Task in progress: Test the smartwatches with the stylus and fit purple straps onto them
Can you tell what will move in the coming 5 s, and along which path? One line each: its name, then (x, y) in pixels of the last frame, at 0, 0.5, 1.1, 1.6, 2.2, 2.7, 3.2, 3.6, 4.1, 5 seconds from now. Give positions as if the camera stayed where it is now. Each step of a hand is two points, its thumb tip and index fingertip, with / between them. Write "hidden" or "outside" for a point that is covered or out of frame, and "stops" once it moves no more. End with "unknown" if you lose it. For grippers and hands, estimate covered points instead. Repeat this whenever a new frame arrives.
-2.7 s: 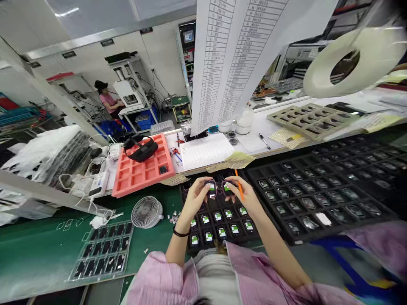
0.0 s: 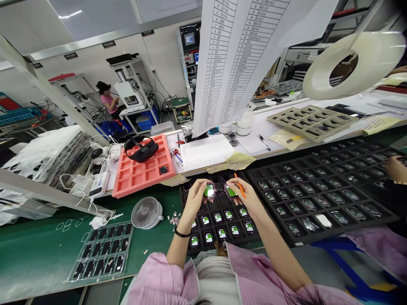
orange stylus: (240, 185) (240, 184) (238, 187) (241, 185) (236, 189) (237, 193) (238, 194) (235, 192) (260, 196) (260, 203)
purple smartwatch body: (209, 191) (210, 189) (209, 188) (209, 189) (215, 192) (221, 197) (222, 196) (221, 195) (214, 189) (216, 191)
purple smartwatch body: (231, 191) (229, 189) (226, 187) (227, 186) (222, 192) (225, 196) (226, 195) (226, 194) (219, 188) (221, 189)
left hand: (208, 181)/(211, 184) (215, 186)/(212, 182) (213, 185)/(210, 180) (204, 182)/(209, 181) (224, 198)/(226, 183) (224, 203)/(228, 185) (226, 204)/(229, 186) (226, 203)/(229, 186) (218, 195)/(219, 178) (222, 200)/(222, 180)
right hand: (227, 183)/(227, 185) (230, 183)/(226, 183) (226, 192)/(224, 180) (231, 185)/(226, 178) (227, 188)/(222, 180) (226, 196)/(220, 183) (227, 196)/(220, 182) (223, 198)/(217, 180) (259, 185)/(238, 196) (257, 192)/(234, 201)

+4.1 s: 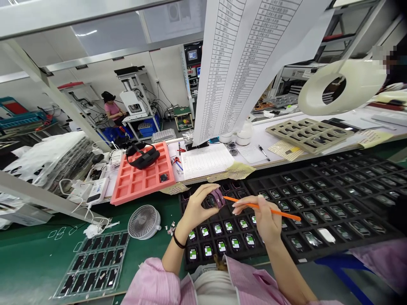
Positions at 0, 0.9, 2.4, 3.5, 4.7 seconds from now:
orange stylus: (261, 208) (261, 215) (240, 204) (247, 203) (209, 224)
purple smartwatch body: (220, 197) (222, 199) (225, 199) (231, 195) hidden
left hand: (219, 205)/(220, 187) (223, 210)/(223, 190) (228, 210)/(225, 191) (215, 199)/(212, 190) (192, 242)/(192, 232)
right hand: (259, 196)/(239, 206) (258, 203)/(235, 212) (224, 202)/(238, 208) (230, 199)/(244, 205) (206, 229)/(203, 228)

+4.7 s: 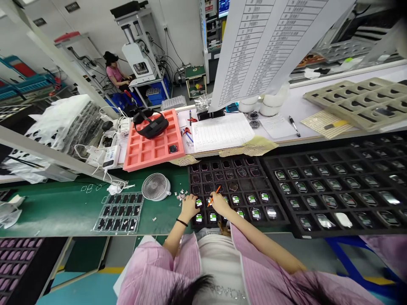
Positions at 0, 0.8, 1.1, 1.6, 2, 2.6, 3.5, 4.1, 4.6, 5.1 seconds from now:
orange stylus: (215, 195) (229, 182) (243, 178) (247, 176) (249, 176) (262, 178) (251, 176) stops
purple smartwatch body: (198, 202) (205, 178) (216, 173) (217, 171) (219, 172) (219, 169) (217, 169) (220, 171) (221, 173) (220, 169)
purple smartwatch body: (210, 202) (219, 181) (229, 180) (231, 177) (234, 178) (245, 174) (235, 173) stops
left hand: (197, 208)/(198, 200) (208, 180)/(203, 170) (215, 168)/(217, 165) (222, 171)/(220, 164) (219, 168)/(220, 162) (225, 184)/(221, 158) (223, 173)/(220, 160) (219, 168)/(221, 161) (221, 171)/(223, 163) (224, 176)/(221, 162)
right hand: (211, 198)/(209, 197) (219, 185)/(218, 175) (231, 172)/(228, 172) (234, 176)/(231, 168) (235, 176)/(233, 169) (243, 184)/(243, 165) (235, 179)/(235, 165) (237, 175)/(236, 168) (239, 174)/(237, 167) (237, 179)/(238, 166)

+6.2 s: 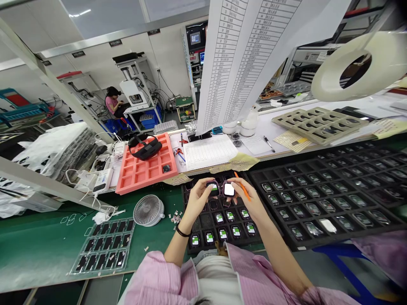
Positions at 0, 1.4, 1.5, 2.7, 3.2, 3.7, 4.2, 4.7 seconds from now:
orange stylus: (243, 187) (240, 186) (240, 186) (241, 185) (239, 186) (240, 186) (235, 185) (238, 190)
purple smartwatch body: (214, 189) (211, 187) (211, 188) (211, 185) (211, 183) (210, 184) (218, 189) (222, 195)
left hand: (213, 185)/(214, 180) (217, 192)/(213, 179) (217, 191)/(213, 180) (212, 184)/(211, 176) (216, 187)/(212, 176) (219, 193)/(211, 175) (224, 198)/(221, 180) (227, 202)/(228, 185)
right hand: (232, 183)/(228, 183) (225, 194)/(227, 182) (225, 193)/(227, 182) (229, 187)/(227, 180) (228, 190)/(227, 178) (227, 190)/(228, 177) (231, 184)/(225, 180) (228, 193)/(222, 182)

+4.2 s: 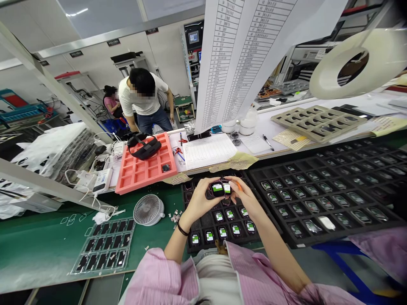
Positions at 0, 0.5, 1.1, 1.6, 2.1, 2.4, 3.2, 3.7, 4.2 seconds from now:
orange stylus: (234, 184) (237, 189) (237, 190) (270, 184) (274, 200) (275, 204) (270, 206) (242, 191) (243, 188)
purple smartwatch body: (218, 188) (221, 194) (224, 196) (223, 195) (223, 194) (223, 194) (222, 193) (220, 192) (217, 191)
left hand: (223, 197)/(220, 179) (226, 201)/(227, 184) (228, 204)/(230, 187) (226, 202)/(226, 184) (226, 203)/(226, 183) (227, 203)/(226, 183) (228, 202)/(226, 183) (227, 199)/(228, 180) (233, 199)/(227, 179)
right hand: (230, 182)/(224, 179) (227, 192)/(222, 180) (229, 197)/(221, 180) (262, 180)/(246, 172) (272, 192)/(248, 200) (268, 195)/(247, 200) (260, 197)/(240, 204) (226, 193)/(241, 196) (232, 187)/(242, 195)

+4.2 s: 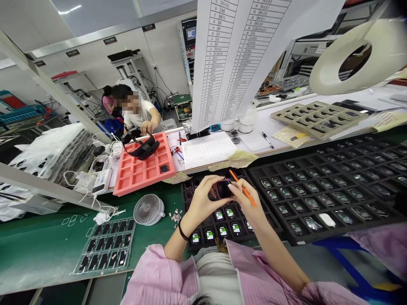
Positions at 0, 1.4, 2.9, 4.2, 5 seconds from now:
orange stylus: (242, 187) (258, 187) (233, 206) (243, 184) (246, 184)
purple smartwatch body: (216, 191) (233, 191) hidden hidden hidden
purple smartwatch body: (225, 189) (252, 188) hidden hidden hidden
purple smartwatch body: (219, 214) (219, 214) (220, 209) (211, 180) (208, 187)
purple smartwatch body: (230, 212) (230, 212) (230, 207) (226, 182) (229, 184)
left hand: (232, 199)/(226, 179) (237, 192)/(236, 189) (221, 220)/(219, 210) (216, 182)/(215, 178) (213, 203)/(210, 179)
right hand: (231, 186)/(241, 194) (247, 184)/(256, 191) (228, 204)/(226, 206) (231, 186)/(229, 179) (234, 195)/(233, 179)

